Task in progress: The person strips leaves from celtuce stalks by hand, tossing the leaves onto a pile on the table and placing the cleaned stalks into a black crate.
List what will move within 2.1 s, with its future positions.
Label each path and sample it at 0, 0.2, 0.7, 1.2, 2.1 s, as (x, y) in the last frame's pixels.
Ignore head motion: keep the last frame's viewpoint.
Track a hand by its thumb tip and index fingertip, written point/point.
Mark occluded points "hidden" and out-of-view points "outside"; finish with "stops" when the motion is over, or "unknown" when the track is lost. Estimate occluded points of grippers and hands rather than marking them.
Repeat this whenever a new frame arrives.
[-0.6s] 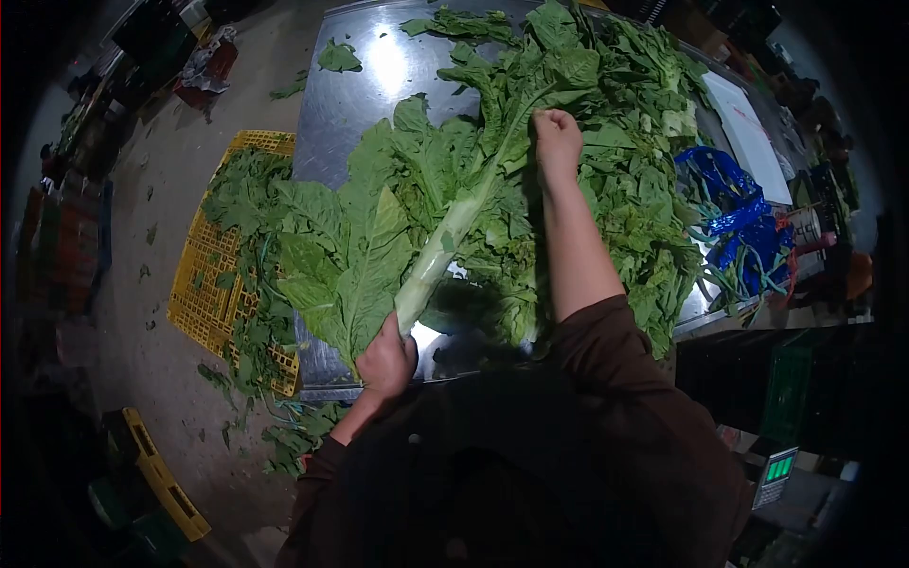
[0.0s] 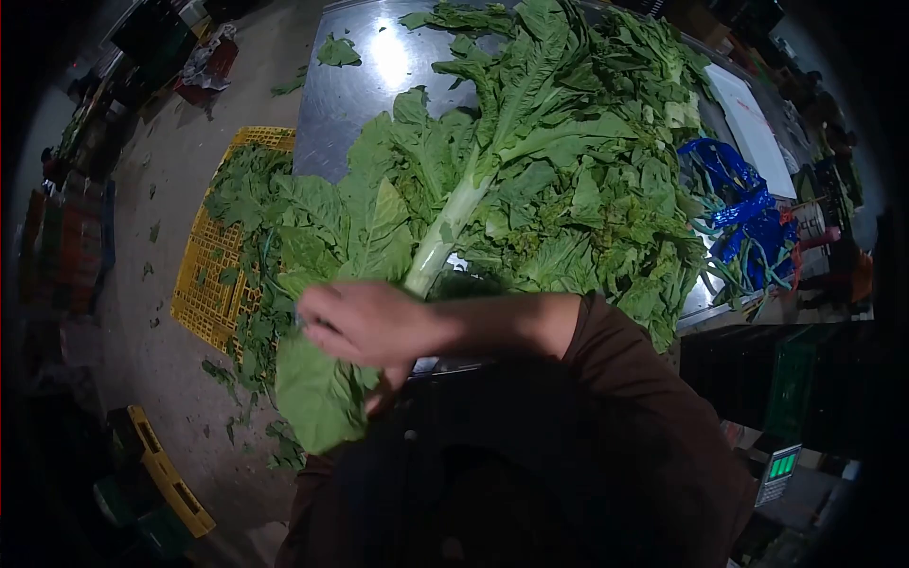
celtuce stalk with leafy top: (464, 199) (465, 198) (473, 188) (491, 150) (447, 142)
large green celtuce leaf: (318, 390) (324, 267) stops
large green celtuce leaf: hidden hidden (301, 212) (318, 201) (318, 201)
left hand: (411, 330)/(397, 307) (412, 326)/(394, 307) (413, 327)/(395, 310) (411, 320)/(389, 277) (422, 302)/(392, 259)
right hand: (314, 325)/(313, 299) (423, 99)/(462, 54) (348, 221)/(354, 206) (485, 214)/(497, 220) (433, 167)/(423, 159)

